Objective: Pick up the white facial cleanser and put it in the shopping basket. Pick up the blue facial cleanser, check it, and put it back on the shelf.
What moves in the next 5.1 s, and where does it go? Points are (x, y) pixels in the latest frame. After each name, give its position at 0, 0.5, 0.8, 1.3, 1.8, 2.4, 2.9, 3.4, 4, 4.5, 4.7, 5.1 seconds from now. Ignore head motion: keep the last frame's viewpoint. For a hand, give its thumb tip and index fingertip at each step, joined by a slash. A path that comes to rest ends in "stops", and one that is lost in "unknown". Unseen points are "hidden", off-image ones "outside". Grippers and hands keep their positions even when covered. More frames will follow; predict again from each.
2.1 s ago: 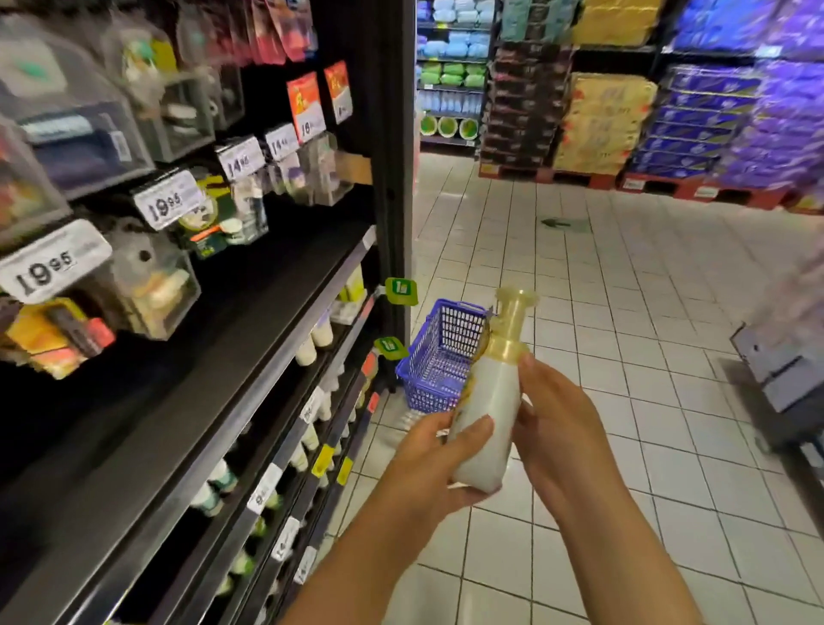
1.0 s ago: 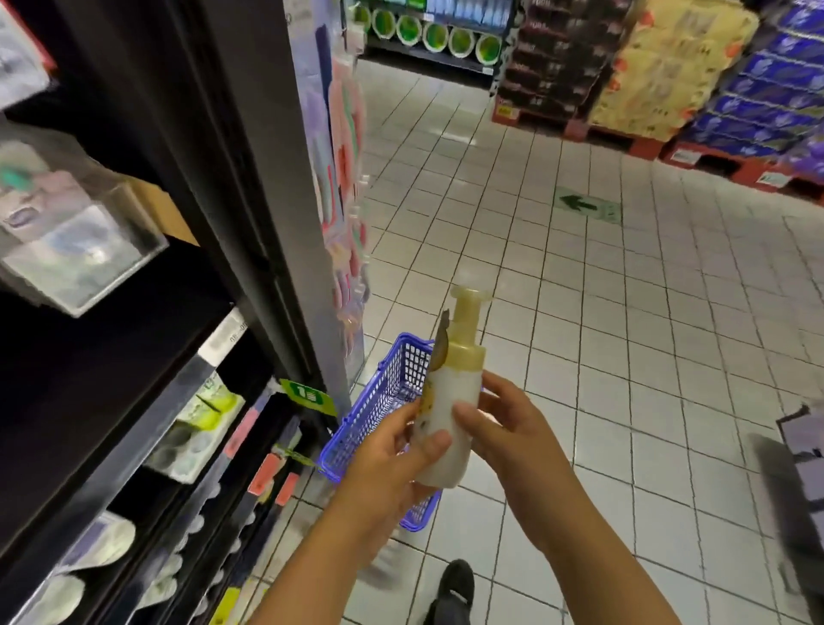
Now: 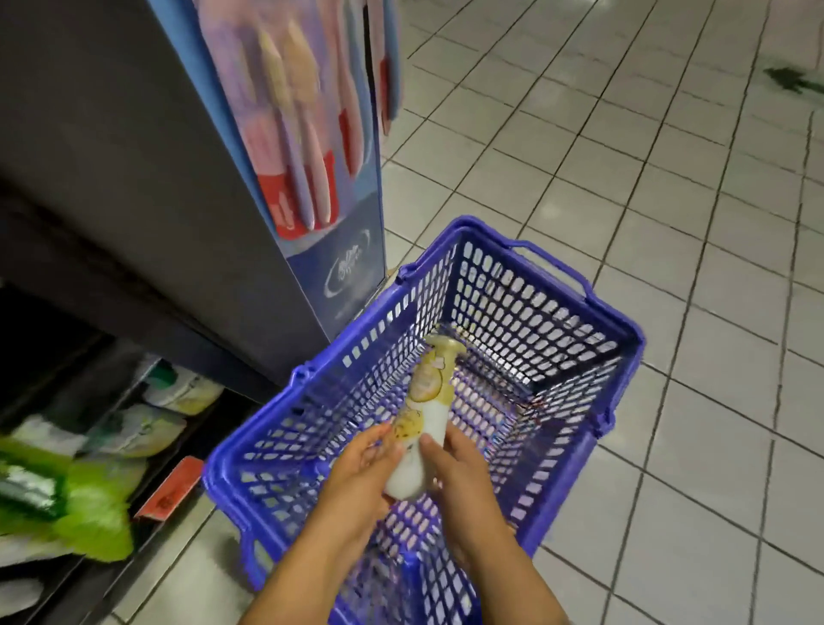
white pump bottle with yellow top: (422, 416) (408, 437) (408, 457) (417, 459) (417, 459) (417, 459) hidden hidden hidden hidden hidden hidden
left hand: (399, 446)/(399, 428) (404, 443)/(399, 447) (404, 477)/(400, 479) (388, 457)/(395, 456) outside unknown
right hand: (420, 442)/(415, 421) (409, 444)/(403, 451) (411, 467)/(403, 469) (434, 467)/(422, 471) outside unknown

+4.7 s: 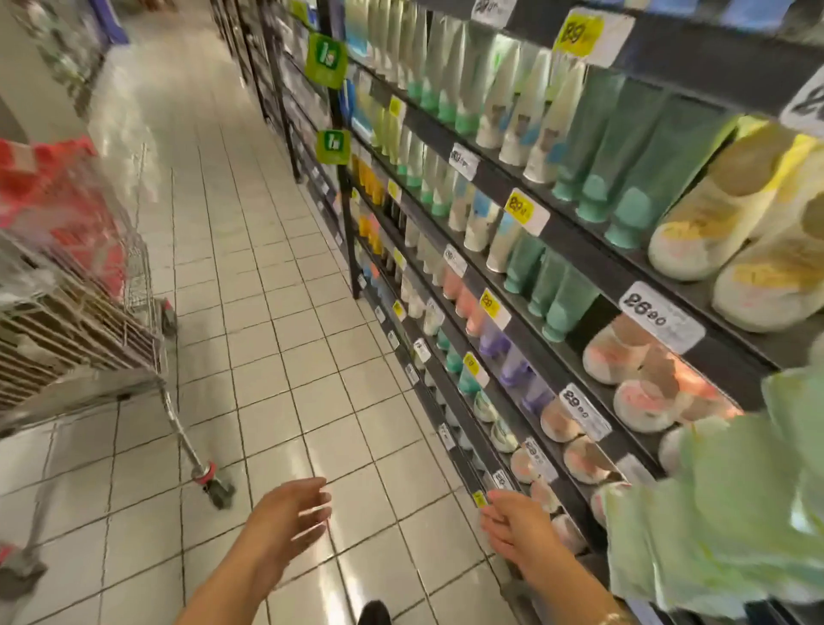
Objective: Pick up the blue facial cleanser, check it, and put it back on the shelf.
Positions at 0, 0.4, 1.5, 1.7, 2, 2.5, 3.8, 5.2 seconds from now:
blue facial cleanser tube: hidden outside outside outside outside outside (512, 59) (488, 58)
left hand: (320, 484)/(329, 486) (386, 266)/(397, 266) outside outside outside outside (441, 87)/(474, 107) (423, 83)/(444, 94)
right hand: (488, 502)/(484, 503) (487, 298)/(483, 290) outside outside outside outside (484, 56)/(519, 64) (468, 60)/(504, 47)

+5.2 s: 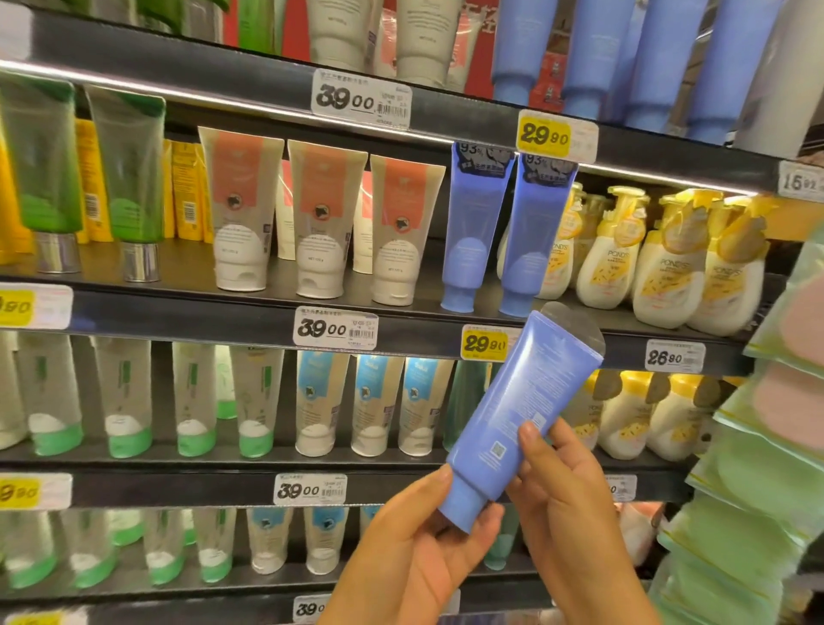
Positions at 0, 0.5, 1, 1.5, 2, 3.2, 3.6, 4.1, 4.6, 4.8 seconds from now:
blue facial cleanser tube: (521, 412) (503, 412) (504, 426) (491, 422) (523, 450) (616, 312) (612, 259) (594, 249) (589, 251) (587, 251)
left hand: (467, 483)/(499, 476) (463, 491)/(476, 451) (462, 493)/(494, 490) (469, 514)/(450, 462) (476, 523)/(468, 466) (601, 367)/(577, 361) (608, 312)/(577, 305) (534, 287)/(503, 247) (546, 277)/(504, 238) (545, 280)/(518, 244)
right hand: (518, 427)/(503, 390) (500, 419)/(481, 398) (502, 436)/(479, 410) (490, 441)/(468, 411) (511, 456)/(492, 427) (606, 332)/(596, 317) (606, 282)/(589, 262) (571, 264)/(606, 221) (566, 272)/(601, 233) (559, 280)/(595, 236)

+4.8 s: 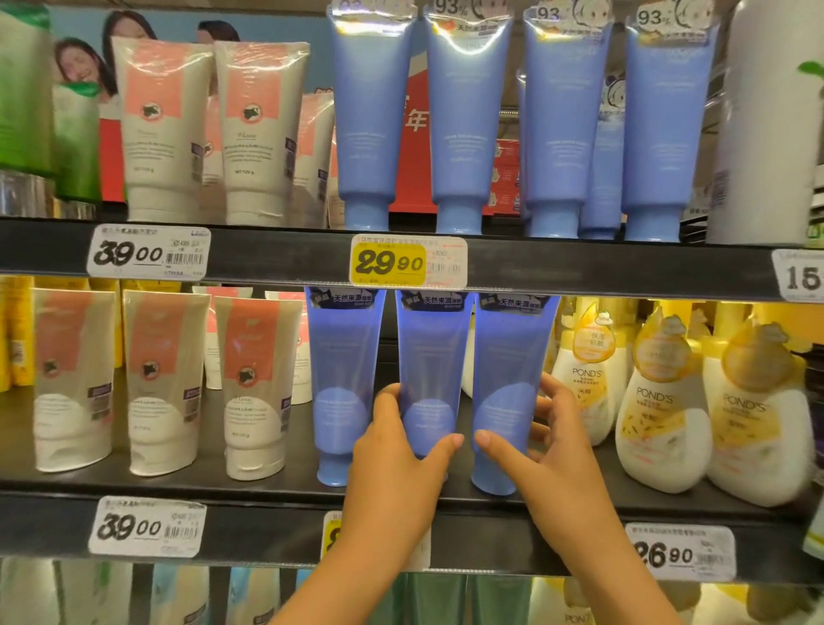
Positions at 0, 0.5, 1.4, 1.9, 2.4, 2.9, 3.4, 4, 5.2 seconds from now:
blue facial cleanser tube: (507, 390) (513, 388) (522, 364) stops
blue facial cleanser tube: (431, 378) (430, 381) (435, 460) (423, 593) outside outside outside outside outside
left hand: (460, 428)/(414, 384) (462, 434)/(418, 386) (465, 549)/(434, 480) outside/(408, 597) outside outside outside outside outside
right hand: (475, 431)/(520, 366) (498, 432)/(520, 372) (487, 499)/(478, 448) (423, 614)/(418, 558) outside/(433, 606) outside outside outside outside

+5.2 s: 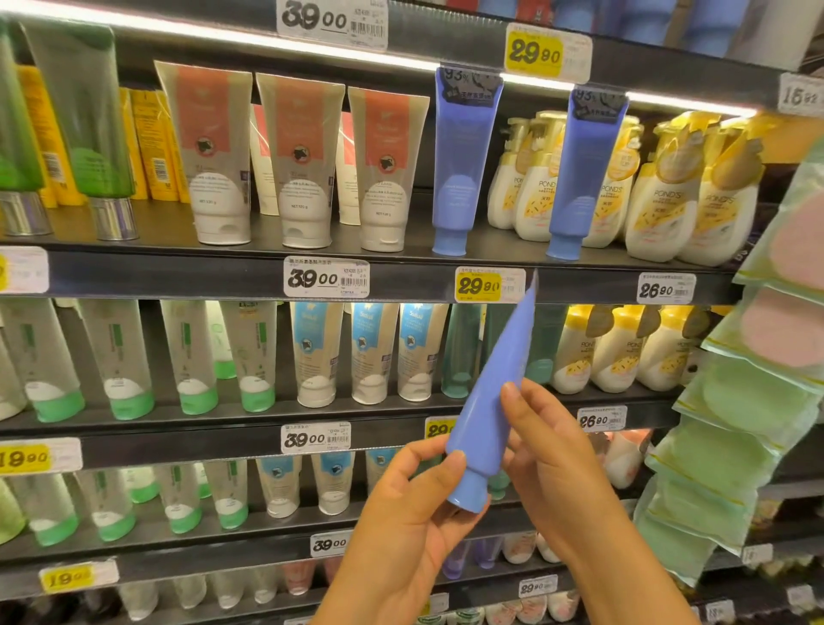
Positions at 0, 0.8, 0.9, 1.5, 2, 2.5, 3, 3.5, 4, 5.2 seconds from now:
blue facial cleanser tube: (496, 393) (489, 384) (491, 387) (490, 368) (495, 377) (527, 391) (522, 392) (538, 367) (551, 278) (532, 174)
left hand: (471, 467)/(469, 448) (459, 460)/(474, 449) (459, 463)/(469, 445) (446, 436)/(489, 442) (461, 452)/(469, 434) (506, 461)/(469, 419) (496, 446)/(478, 427) (504, 417)/(540, 421) (545, 352)/(526, 339) (472, 222)/(460, 183)
right hand: (503, 395)/(476, 377) (507, 388)/(478, 363) (500, 390)/(479, 361) (504, 379)/(495, 345) (507, 380)/(488, 353) (533, 386)/(499, 374) (539, 375)/(502, 372) (545, 357)/(518, 345) (561, 287)/(525, 281) (502, 197)/(536, 154)

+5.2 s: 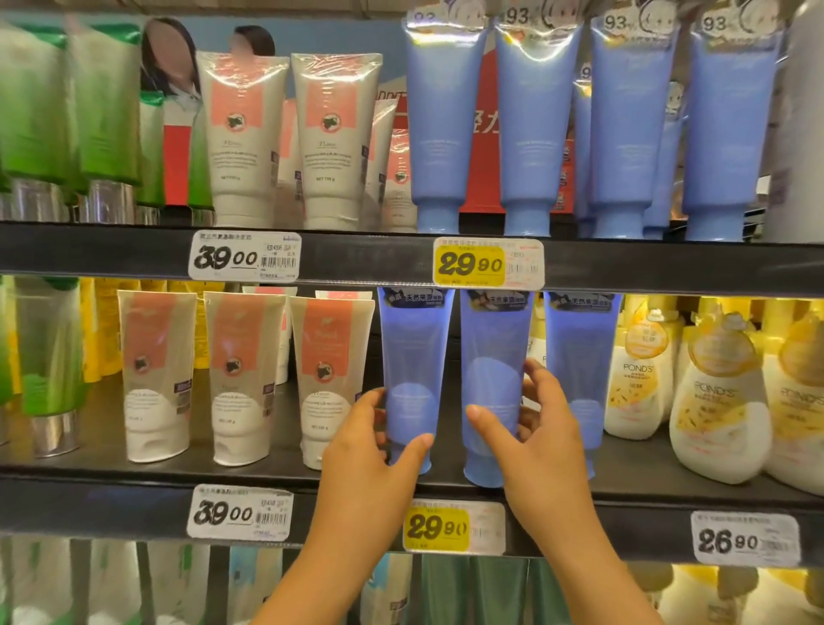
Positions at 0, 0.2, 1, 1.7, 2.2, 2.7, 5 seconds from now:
blue facial cleanser tube: (413, 374) (413, 374) (411, 375) (395, 426) (397, 594) outside outside
left hand: (431, 432)/(407, 392) (436, 430)/(407, 388) (439, 436)/(409, 400) (429, 500)/(415, 463) outside/(417, 622) outside outside
right hand: (466, 404)/(504, 355) (465, 405)/(508, 353) (465, 421)/(522, 374) (484, 437)/(489, 413) (449, 572)/(433, 552) outside (418, 615)/(427, 562)

